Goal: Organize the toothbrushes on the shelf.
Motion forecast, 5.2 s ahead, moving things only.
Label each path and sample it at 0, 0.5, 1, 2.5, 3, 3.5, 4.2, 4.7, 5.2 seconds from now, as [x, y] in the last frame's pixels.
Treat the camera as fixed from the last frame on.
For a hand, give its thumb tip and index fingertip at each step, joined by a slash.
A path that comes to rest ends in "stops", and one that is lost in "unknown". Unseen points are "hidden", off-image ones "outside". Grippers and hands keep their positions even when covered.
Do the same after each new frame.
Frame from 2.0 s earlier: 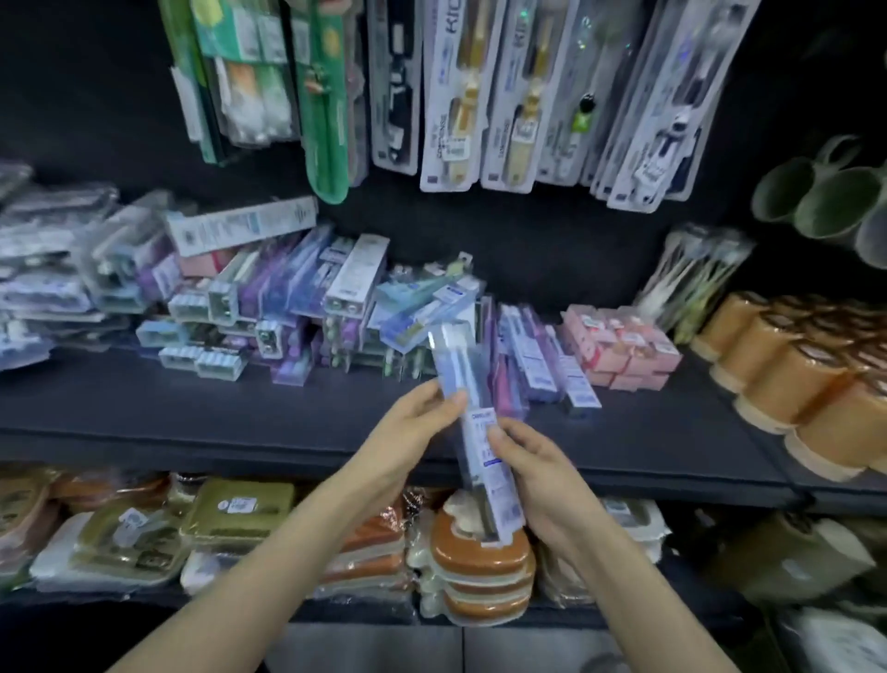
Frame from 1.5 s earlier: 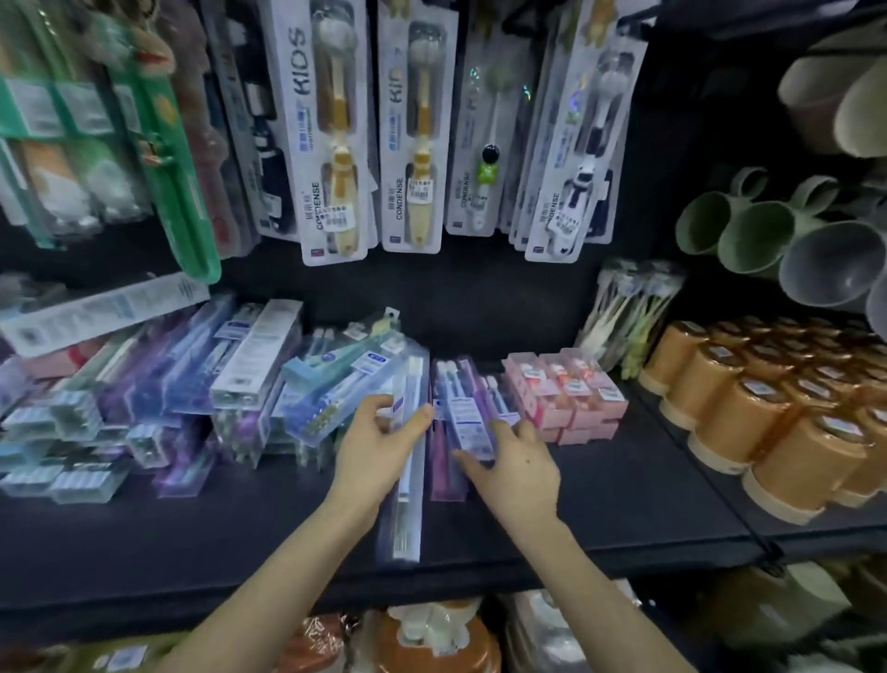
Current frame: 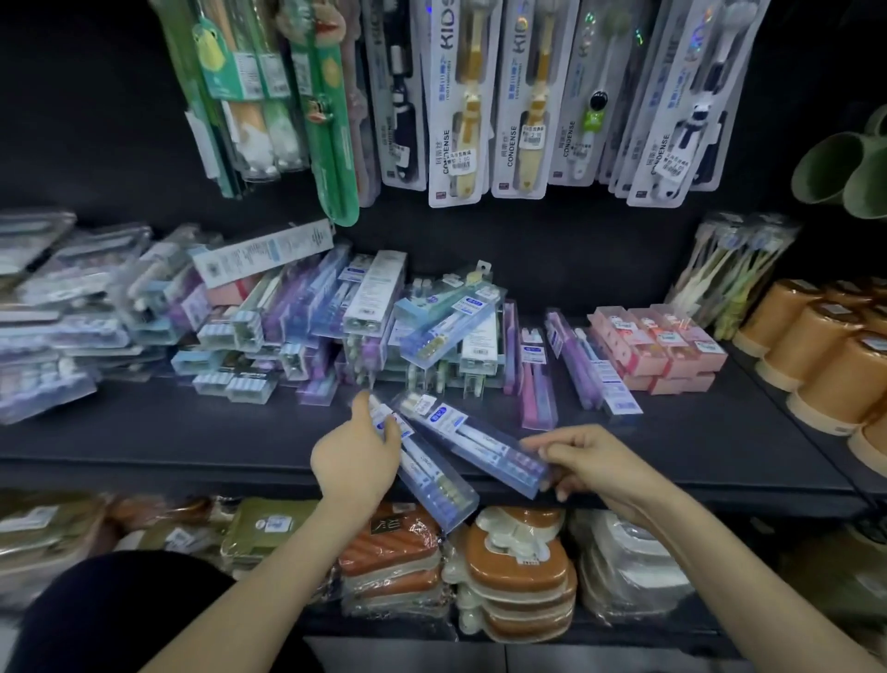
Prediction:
blue toothbrush twin pack: [474, 444] [451, 435] [464, 433] stops
blue toothbrush twin pack: [608, 377] [608, 377] [597, 373] [433, 439] stops
blue toothbrush twin pack: [450, 326] [450, 326] [450, 326] [450, 326] [441, 325] [454, 346] [490, 380] [454, 408] [464, 426]
left hand: [387, 411]/[359, 389] [439, 466]/[452, 423] [448, 456]/[454, 430] [417, 454]/[425, 416] [398, 423]/[398, 399] [398, 370]/[391, 322] [449, 388]/[460, 330] [435, 464]/[440, 400] [442, 459]/[448, 413]
right hand: [541, 455]/[518, 451] [555, 407]/[553, 406] [590, 411]/[611, 392] [461, 442]/[473, 417] [407, 356]/[412, 305] [431, 373]/[424, 321] [509, 379]/[491, 353] [486, 422]/[464, 398] [586, 362]/[599, 366]

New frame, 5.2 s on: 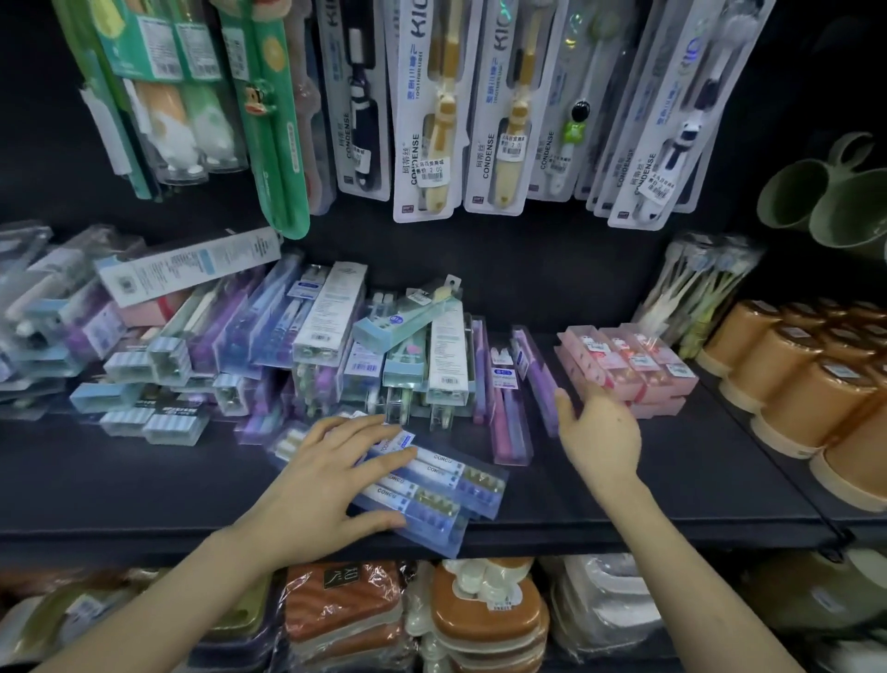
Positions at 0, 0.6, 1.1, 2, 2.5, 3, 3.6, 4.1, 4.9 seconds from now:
blue toothbrush twin pack: [395, 520] [395, 520] [395, 520] [342, 530] [356, 538] [538, 448] [551, 431] [556, 430] [545, 378]
blue toothbrush twin pack: [437, 488] [437, 488] [421, 494] [392, 505] [409, 509] [596, 433] [595, 433] [593, 430] hidden
blue toothbrush twin pack: [388, 495] [388, 495] [388, 495] [338, 521] [355, 536] [550, 438] [567, 412] [570, 419] [557, 368]
blue toothbrush twin pack: [430, 469] [430, 469] [430, 469] [387, 485] [401, 494] [596, 414] [592, 416] [590, 417] [573, 364]
purple toothbrush twin pack: [536, 379] [551, 377] [515, 394] [508, 377] stops
left hand: [409, 514]/[415, 453] [443, 531]/[457, 458] [438, 535]/[458, 459] [389, 513]/[358, 517] [391, 539]/[376, 506] [595, 462]/[562, 414] [574, 409]/[562, 435] [600, 503]/[586, 430] [464, 419]/[463, 402]
right hand: [562, 391]/[575, 394] [554, 403]/[570, 407] [506, 419]/[517, 408] [388, 521]/[391, 468] [399, 507]/[427, 522] [602, 438]/[604, 446] [612, 422]/[608, 446] [603, 477]/[596, 433] [526, 403]/[544, 376]

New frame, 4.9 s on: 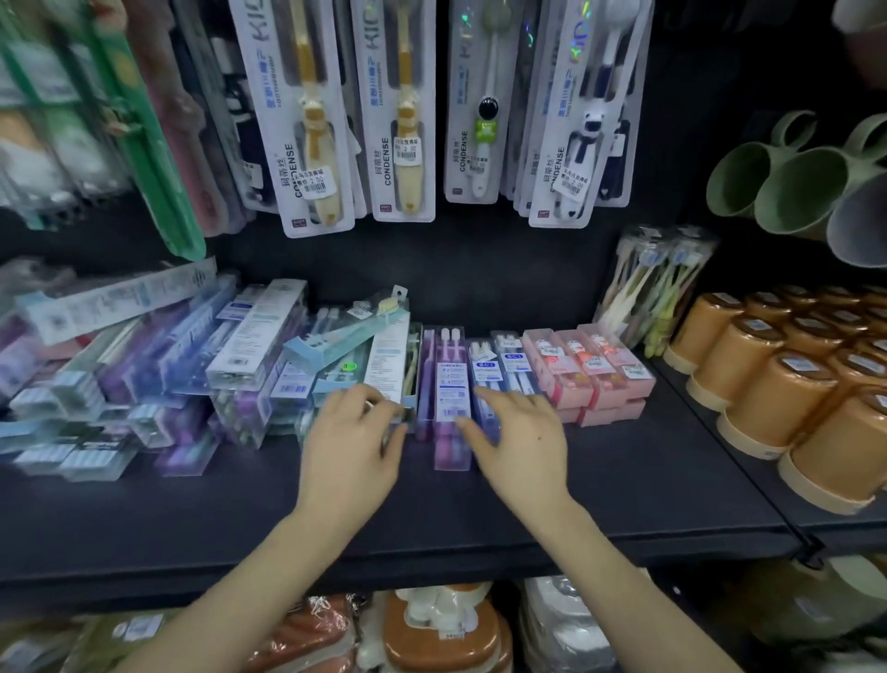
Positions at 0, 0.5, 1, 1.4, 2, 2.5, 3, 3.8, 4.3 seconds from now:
blue toothbrush twin pack: [485, 389] hidden hidden hidden [484, 418] stops
blue toothbrush twin pack: [488, 379] [472, 389] stops
white-backed striped toothbrush box: [387, 358] [382, 353] [369, 376] [430, 383] [350, 361] [346, 358] [339, 356] [312, 347] [268, 343]
teal kids toothbrush box: [345, 337] [345, 337] [345, 337] [359, 317] [307, 305] [143, 288] [109, 319] stops
white-backed striped toothbrush box: [258, 333] [258, 333] [258, 333] [258, 333] [258, 333] [258, 333] [219, 332] [68, 291] outside
long white toothbrush box: [122, 300] [122, 300] [122, 300] [122, 300] [122, 300] [80, 287] [52, 308] stops
left hand: [394, 438]/[391, 421] [396, 390]/[370, 373] [374, 431]/[362, 415] [360, 340]/[352, 310] [305, 326]/[300, 289] [146, 309]/[127, 277] [255, 379]/[239, 325] [5, 310]/[31, 336] outside
right hand: [460, 417]/[480, 387] [432, 414]/[447, 395] [374, 394]/[401, 361] [437, 400]/[450, 376] [336, 364]/[357, 342] [332, 363]/[362, 335] [313, 379]/[360, 335] [332, 367]/[353, 335] [298, 363]/[319, 330]

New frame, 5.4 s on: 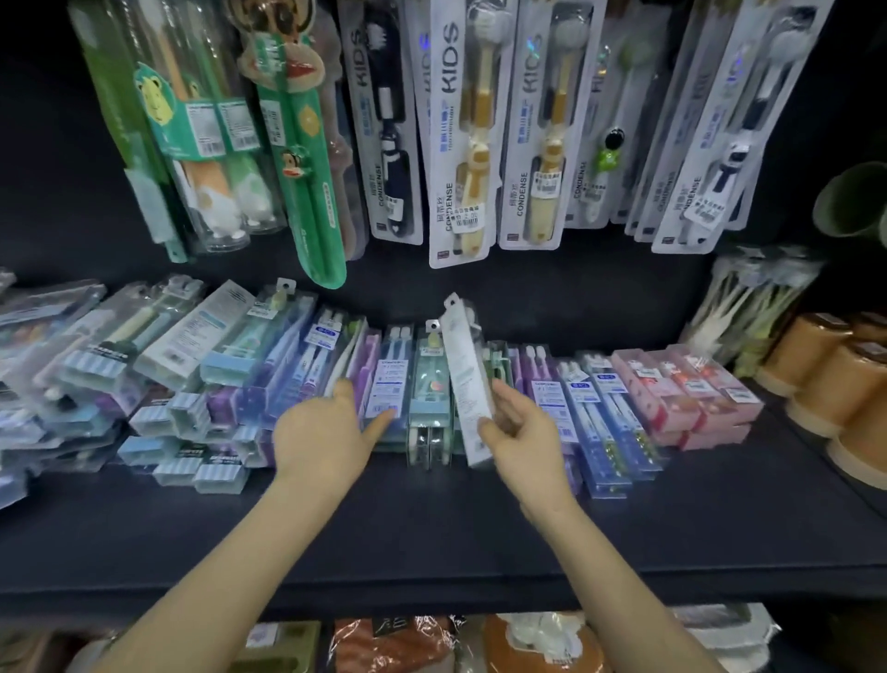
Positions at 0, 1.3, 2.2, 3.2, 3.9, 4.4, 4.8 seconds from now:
pink and purple toothbrush pack: hidden hidden hidden hidden [501, 446] [533, 414] [533, 414]
white-backed striped toothbrush box: [470, 379] [401, 540] stops
green toothbrush in clear box: [496, 364] [490, 391] [515, 437] [422, 442] [422, 436] [431, 441] [433, 439]
left hand: [387, 397]/[335, 372] [378, 496]/[384, 469] [432, 477]/[428, 461] [467, 437]/[409, 381] [464, 430]/[422, 379] [479, 437]/[431, 378] [475, 431]/[427, 373]
right hand: [481, 421]/[490, 378] [458, 437]/[498, 429] [531, 461]/[540, 446] [528, 435]/[569, 421] [523, 462]/[535, 474] [537, 427]/[566, 403] [554, 423]/[560, 393]

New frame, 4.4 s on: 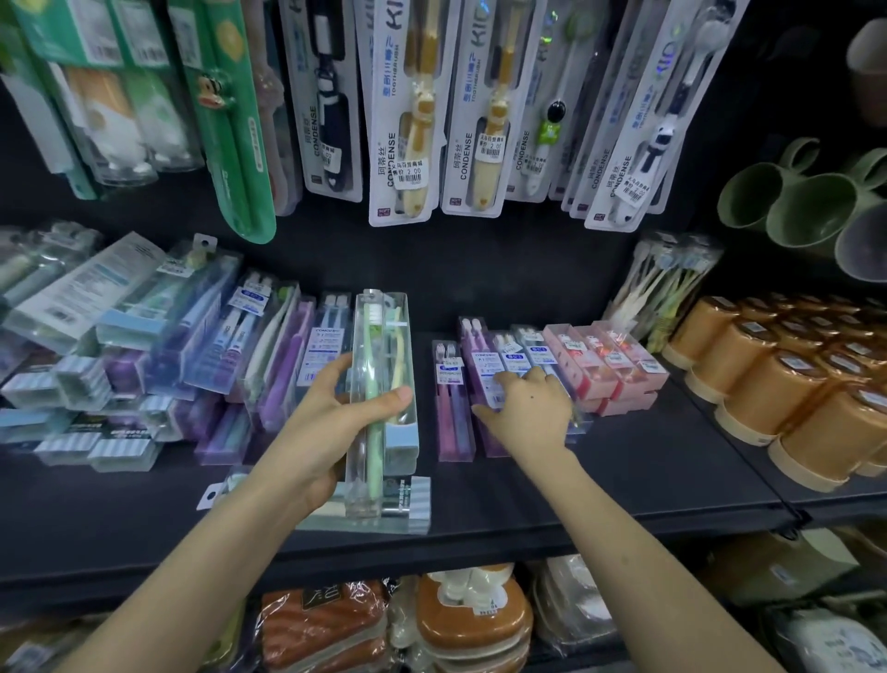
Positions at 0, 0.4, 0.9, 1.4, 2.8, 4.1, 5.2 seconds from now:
purple toothbrush twin pack: [484, 369] [482, 368] [450, 392] [438, 381] [471, 372] stops
green toothbrush in clear box: [369, 405] [370, 403] [361, 398] [361, 400] [328, 374] [324, 383] [290, 366]
teal kids toothbrush box: hidden hidden hidden hidden [437, 389] [368, 367] [337, 359]
left hand: [418, 398]/[369, 344] [414, 393]/[365, 339] [399, 385]/[353, 341] [405, 387]/[364, 345] [375, 370]/[316, 319] [373, 390]/[341, 345] [335, 372]/[297, 323]
right hand: [473, 395]/[501, 373] [490, 390]/[496, 362] [478, 404]/[479, 392] [426, 418]/[451, 399] [449, 389]/[443, 405] [417, 389]/[403, 409] [404, 392]/[429, 377]

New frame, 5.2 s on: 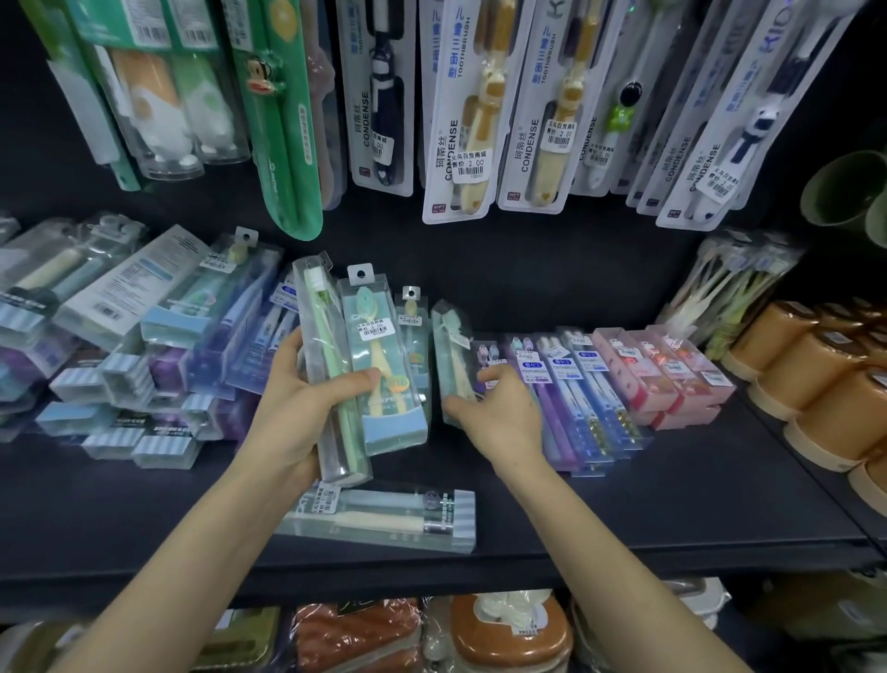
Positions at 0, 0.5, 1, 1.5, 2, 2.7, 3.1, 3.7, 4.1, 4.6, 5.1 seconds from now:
green toothbrush in clear box: [333, 370] [353, 375] [373, 380] [337, 373] [343, 379] [298, 382] [243, 386] [222, 390] [192, 436] [185, 449] [215, 409]
teal kids toothbrush box: [380, 364] [405, 372] [490, 373] [463, 362] stops
teal kids toothbrush box: [455, 361] [463, 391] [460, 390] hidden hidden hidden hidden hidden hidden hidden hidden
teal kids toothbrush box: [413, 340] [413, 340] [413, 340] [413, 340] [404, 345] [344, 374] [297, 379] [280, 392] [254, 444] [252, 454] [278, 414]
green toothbrush in clear box: hidden hidden hidden [418, 419] [418, 419] [418, 419] [418, 365] [426, 412] [449, 459] [444, 502] [394, 519]
left hand: [379, 379]/[340, 325] [403, 393]/[361, 326] [414, 355]/[371, 326] [340, 344]/[334, 313] [346, 348]/[322, 319] [360, 378]/[327, 336] [293, 378]/[265, 332] [275, 386]/[249, 338] [249, 444]/[229, 371] [246, 452]/[220, 375] [272, 415]/[251, 349]
right hand: [446, 398]/[472, 383] [474, 372]/[473, 411] [498, 378]/[503, 376] [409, 356]/[442, 343] [376, 368]/[419, 373] [370, 435]/[376, 384] [383, 426]/[409, 374] [433, 426]/[437, 378] [504, 508]/[493, 458] [518, 530]/[500, 497] [403, 434]/[421, 393]

